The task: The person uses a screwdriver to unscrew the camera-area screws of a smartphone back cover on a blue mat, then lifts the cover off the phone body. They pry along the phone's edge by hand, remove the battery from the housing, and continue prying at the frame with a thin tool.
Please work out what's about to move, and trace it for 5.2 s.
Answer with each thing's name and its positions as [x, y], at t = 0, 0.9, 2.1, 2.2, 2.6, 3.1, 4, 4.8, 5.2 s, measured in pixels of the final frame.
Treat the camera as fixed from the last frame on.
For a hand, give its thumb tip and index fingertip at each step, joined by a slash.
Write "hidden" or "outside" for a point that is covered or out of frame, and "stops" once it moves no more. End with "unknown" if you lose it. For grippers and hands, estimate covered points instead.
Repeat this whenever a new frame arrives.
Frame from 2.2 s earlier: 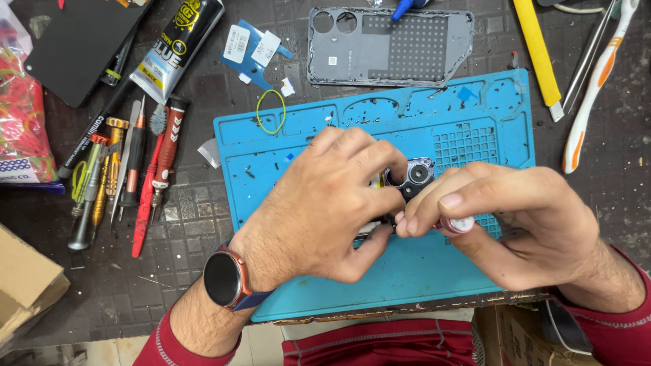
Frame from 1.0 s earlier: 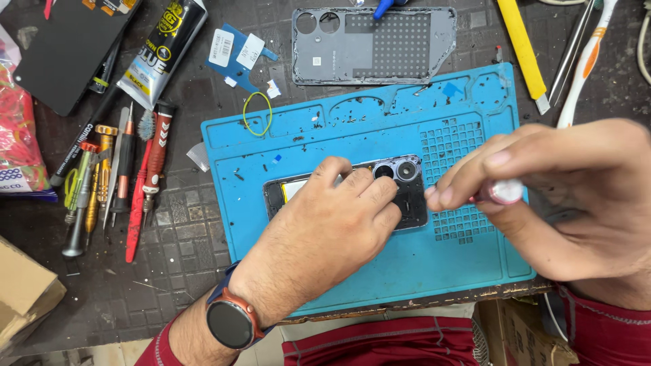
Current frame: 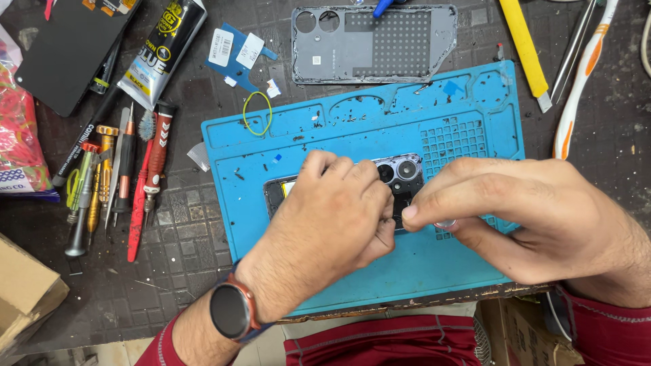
pinkish-red precision screwdriver with silver cap: [438, 223] [440, 189] [431, 212] [430, 214] [435, 222] [447, 216] [441, 210] [429, 215] [435, 209]
left hand: [387, 220]/[371, 209] [353, 122]/[335, 109] [351, 124]/[335, 115] [350, 127]/[333, 120] [371, 167]/[359, 154] [382, 194]/[375, 183] [397, 207]/[394, 194] [391, 186]/[389, 171] [391, 189]/[391, 173]
right hand: [451, 222]/[427, 209] [446, 192]/[435, 166] [446, 223]/[452, 206] [444, 241]/[445, 220] [452, 237]/[450, 222] [452, 239]/[457, 227] [449, 233]/[453, 217] [448, 237]/[445, 217] [452, 222]/[461, 211]

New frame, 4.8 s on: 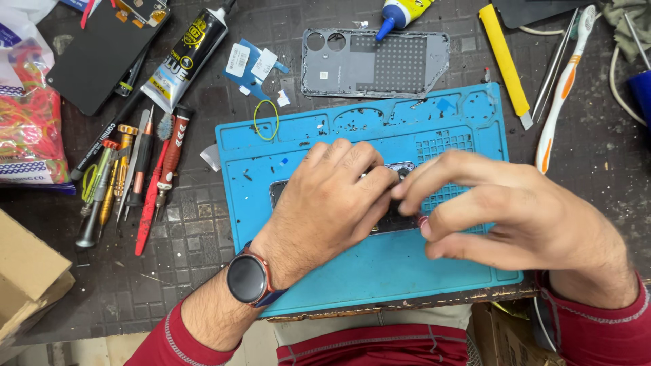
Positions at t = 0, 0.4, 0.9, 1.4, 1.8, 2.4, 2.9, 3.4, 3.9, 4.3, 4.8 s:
pinkish-red precision screwdriver with silver cap: [423, 223] [429, 218] [433, 221] [435, 233] [444, 215] [475, 183] [465, 210] [457, 235] [443, 236] stops
left hand: [388, 196]/[387, 182] [388, 199]/[389, 184] [393, 197]/[388, 182] [389, 202]/[387, 184] [398, 220]/[399, 198] [371, 156]/[367, 142] [355, 140]/[359, 128] [362, 151]/[368, 141] [367, 157]/[371, 146] [370, 161]/[374, 151] [375, 172]/[380, 159]
right hand: [441, 244]/[438, 223] [445, 231]/[452, 218] [444, 241]/[453, 223] [440, 252]/[441, 235] [447, 220]/[439, 195] [496, 183]/[519, 171] [463, 225]/[444, 219] [455, 244]/[450, 226] [459, 257]/[467, 242] [462, 242]/[458, 239] [459, 251]/[457, 238]

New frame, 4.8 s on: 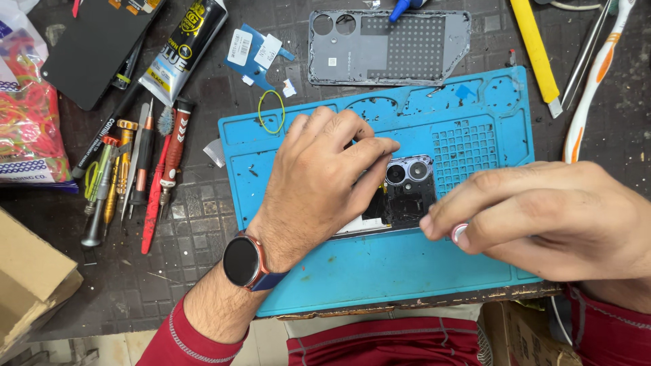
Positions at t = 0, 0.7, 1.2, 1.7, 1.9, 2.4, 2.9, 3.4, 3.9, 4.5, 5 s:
pinkish-red precision screwdriver with silver cap: [457, 232] [456, 230] [438, 233] [436, 239] [434, 241] [433, 228] [434, 234] [430, 228] [477, 189] [480, 174] [480, 141]
left hand: [385, 163]/[391, 149] [394, 172]/[397, 156] [393, 182]/[399, 163] [393, 183]/[397, 166] [393, 184]/[398, 166] [394, 183]/[401, 165] [379, 167]/[388, 145] [374, 169]/[387, 142] [407, 216]/[410, 183] [404, 201]/[407, 185] [358, 126]/[357, 114]
right hand: [475, 247]/[474, 234] [472, 236]/[468, 225] [461, 255]/[454, 237] [461, 262]/[454, 248] [458, 262]/[451, 246] [457, 257]/[452, 235] [447, 260]/[442, 243] [450, 242]/[436, 233] [482, 185]/[490, 161] [491, 163]/[547, 129] [494, 139]/[539, 97]

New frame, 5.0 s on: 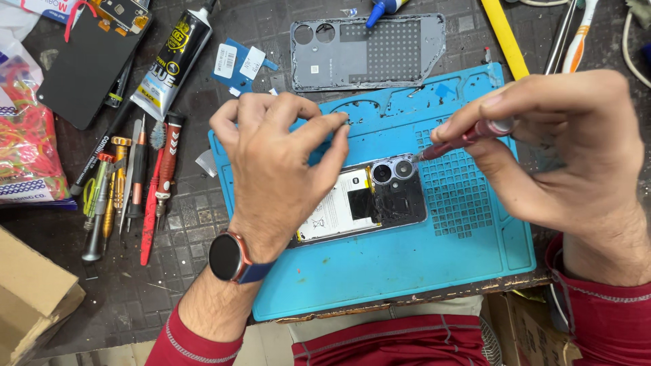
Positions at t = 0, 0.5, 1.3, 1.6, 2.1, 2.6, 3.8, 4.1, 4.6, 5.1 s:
pinkish-red precision screwdriver with silver cap: [461, 139] [450, 139] [451, 136] [454, 137] [449, 138] [445, 147] [440, 139] [441, 140] [445, 140] [429, 159]
left hand: [345, 131]/[343, 120] [348, 132]/[348, 116] [364, 153]/[367, 129] [362, 149]/[348, 85] [362, 154]/[338, 85] [379, 172]/[380, 120] [383, 185]/[386, 151] stops
right hand: [475, 137]/[511, 95] [460, 137]/[482, 98] [462, 131]/[487, 94] [462, 134]/[488, 94] [454, 142]/[481, 99] [440, 160]/[462, 137] [447, 147]/[473, 106] [449, 147]/[470, 103] [450, 147]/[478, 105] [424, 167]/[453, 132]

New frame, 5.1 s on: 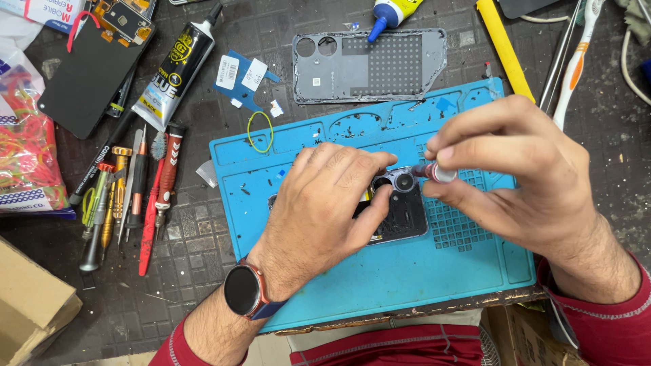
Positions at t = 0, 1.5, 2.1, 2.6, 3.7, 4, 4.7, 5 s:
purple smartphone with exposed battery: [349, 209] [348, 210] [351, 220] [342, 156] [336, 190] [334, 207] [309, 180] [302, 176]
pinkish-red precision screwdriver with silver cap: [431, 171] [469, 148] [572, 84] [412, 187] [434, 170] [572, 46] [510, 87] [510, 87]
left hand: [385, 193]/[387, 162] [390, 226]/[378, 160] [370, 249]/[356, 177] [366, 174]/[336, 116] [335, 206]/[377, 144] [293, 206]/[361, 131] [239, 150]/[301, 109] [222, 145]/[295, 115]
right hand: [426, 178]/[456, 145] [477, 146]/[526, 105] [571, 82]/[595, 50] [387, 219]/[372, 182] [405, 179]/[398, 172] [550, 68]/[549, 30] [417, 186]/[406, 154] [405, 212]/[386, 185]

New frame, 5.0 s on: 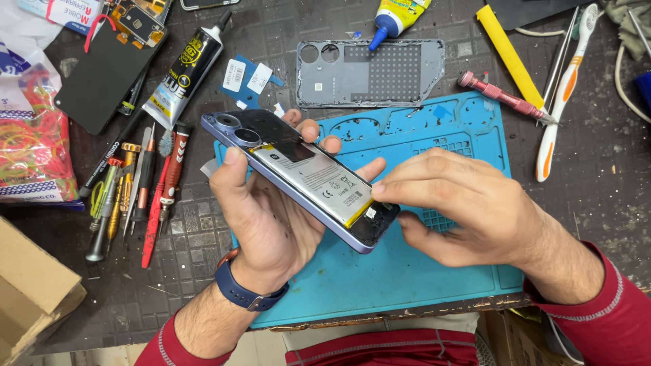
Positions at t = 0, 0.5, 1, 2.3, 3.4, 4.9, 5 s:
purple smartphone with exposed battery: [304, 177] [306, 183] [300, 180] [315, 183] [301, 175] [318, 170] [321, 166]
left hand: [229, 145]/[300, 119] [239, 155]/[304, 121] [241, 158]/[295, 118] [291, 167]/[313, 121] [328, 172]/[277, 125] [372, 200]/[273, 125] [382, 208]/[280, 122]
right hand: [403, 216]/[385, 188] [407, 217]/[381, 198] [399, 222]/[382, 198] [395, 232]/[379, 203] [392, 232]/[374, 209] [398, 234]/[380, 190] [400, 231]/[383, 190]

